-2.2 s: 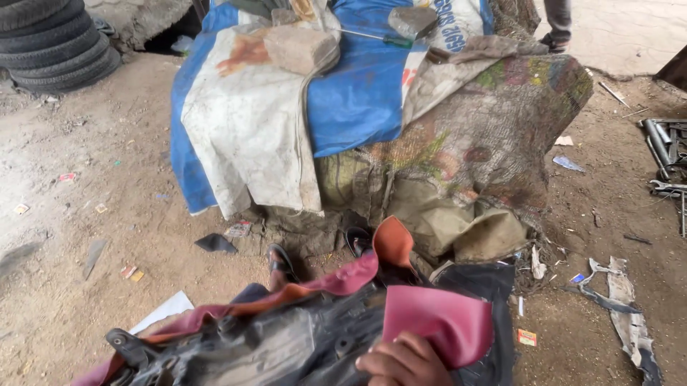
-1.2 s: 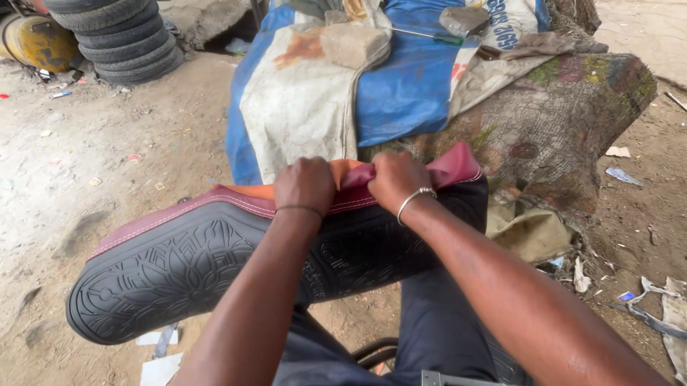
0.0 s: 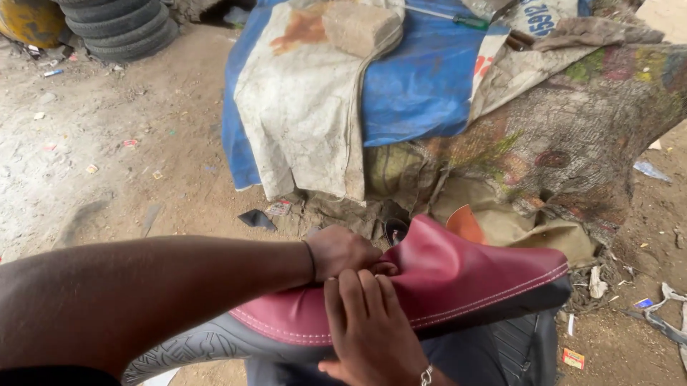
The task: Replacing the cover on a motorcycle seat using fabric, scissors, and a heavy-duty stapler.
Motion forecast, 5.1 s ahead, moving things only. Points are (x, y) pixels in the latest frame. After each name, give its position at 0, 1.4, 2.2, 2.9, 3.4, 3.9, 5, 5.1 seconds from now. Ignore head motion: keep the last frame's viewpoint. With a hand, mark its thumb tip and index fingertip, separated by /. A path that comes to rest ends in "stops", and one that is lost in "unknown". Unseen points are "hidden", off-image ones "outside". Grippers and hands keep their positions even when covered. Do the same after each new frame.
motorcycle seat with maroon and black cover: (306, 306) (320, 340) (330, 348) (339, 346) (334, 345) (324, 341) (315, 358) (320, 354)
left hand: (388, 274)/(368, 269) outside/(364, 382) outside (446, 374)/(437, 376) (443, 367)/(440, 364) (436, 362)/(426, 357) outside outside
right hand: (325, 366)/(334, 280) outside outside outside outside/(456, 384) outside outside outside

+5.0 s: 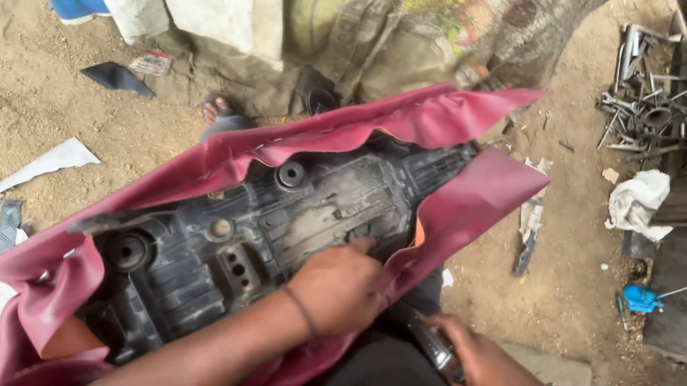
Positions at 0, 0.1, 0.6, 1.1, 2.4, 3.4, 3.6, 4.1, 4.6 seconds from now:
motorcycle seat with maroon and black cover: (263, 241) (270, 236) (276, 229) (278, 232) (272, 225) (281, 212) (273, 223) (280, 209) (255, 229)
metal staple gun with red handle: (432, 343) (430, 348) (430, 316) (421, 301) (422, 312) (402, 307) (435, 323) (396, 291) (399, 323)
left hand: (375, 302)/(377, 286) (379, 293)/(376, 285) (383, 282)/(381, 274) (380, 284)/(378, 270) (378, 243)/(371, 237) (387, 249)/(380, 235) (377, 234)/(374, 228) (384, 231)/(373, 220) (361, 238)/(353, 231)
right hand: (444, 371)/(431, 320) (440, 379)/(432, 321) (397, 315)/(395, 280) (383, 294)/(381, 264) (395, 307)/(392, 278) (376, 301)/(381, 290) (430, 342)/(414, 282) (374, 303)/(372, 289) (396, 344)/(380, 292)

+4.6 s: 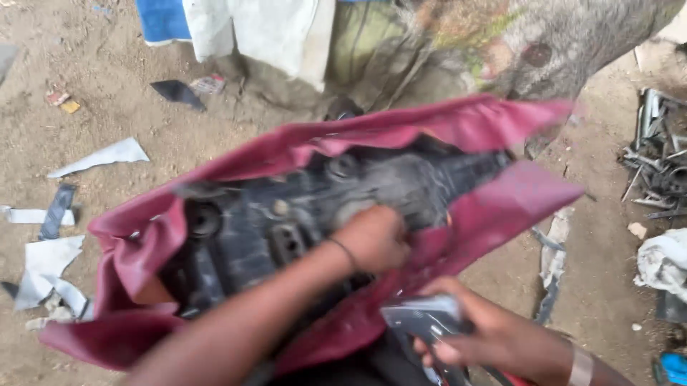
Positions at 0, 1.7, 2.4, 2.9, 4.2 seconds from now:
motorcycle seat with maroon and black cover: (306, 225) (361, 240) (330, 131) (338, 127) (383, 170)
metal staple gun with red handle: (438, 335) hidden hidden hidden (581, 359)
left hand: (404, 247)/(397, 240) (527, 336)/(524, 296) (586, 96)/(564, 70) (580, 100)/(549, 76) (608, 195)/(598, 183)
right hand: (435, 353)/(420, 303) (530, 283)/(529, 265) (633, 113)/(608, 106) (605, 136)/(570, 128) (609, 199)/(583, 196)

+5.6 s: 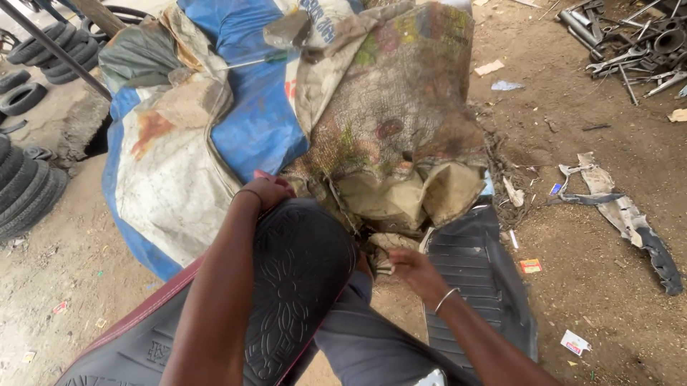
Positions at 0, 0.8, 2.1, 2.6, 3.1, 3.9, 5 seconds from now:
motorcycle seat with maroon and black cover: (220, 316) (218, 302) (260, 304) (274, 314) (288, 310) (314, 324) (342, 321)
left hand: (289, 198)/(289, 193) (293, 173)/(275, 173) (320, 215)/(307, 198) (321, 197)/(318, 183) (373, 228)/(356, 223) (372, 208)/(354, 200) (366, 273)/(373, 272)
right hand: (390, 269)/(388, 256) (319, 177)/(327, 184) (356, 195)/(348, 200) (368, 202)/(366, 215) (381, 203)/(373, 201) (384, 206)/(380, 207) (429, 313)/(420, 312)

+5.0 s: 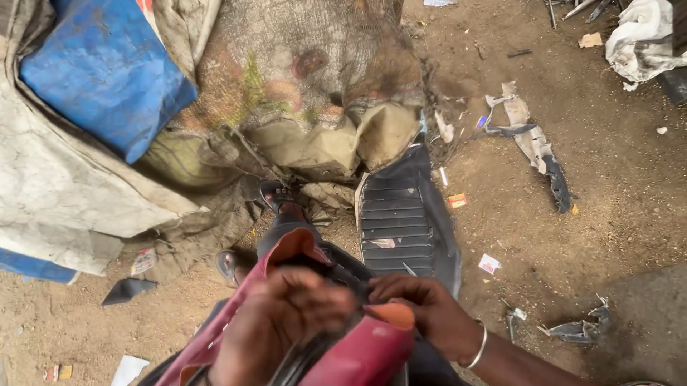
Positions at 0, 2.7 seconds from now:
motorcycle seat with maroon and black cover: (284, 354) (291, 305)
left hand: (307, 298)/(317, 281) (362, 314)/(375, 293)
right hand: (388, 308)/(378, 307) (392, 295)/(378, 291)

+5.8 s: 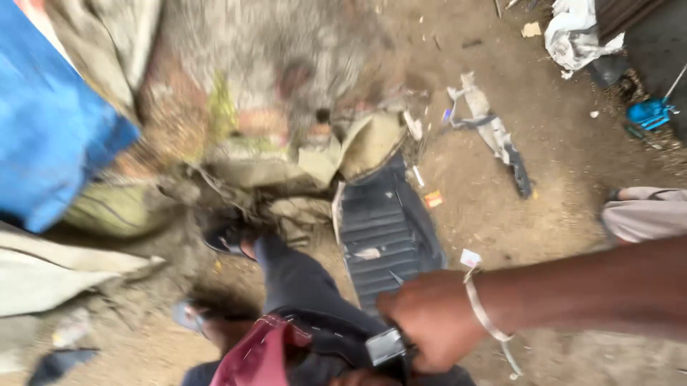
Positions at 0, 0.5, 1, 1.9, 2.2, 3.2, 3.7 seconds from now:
metal staple gun with red handle: (391, 345) hidden hidden outside outside hidden hidden

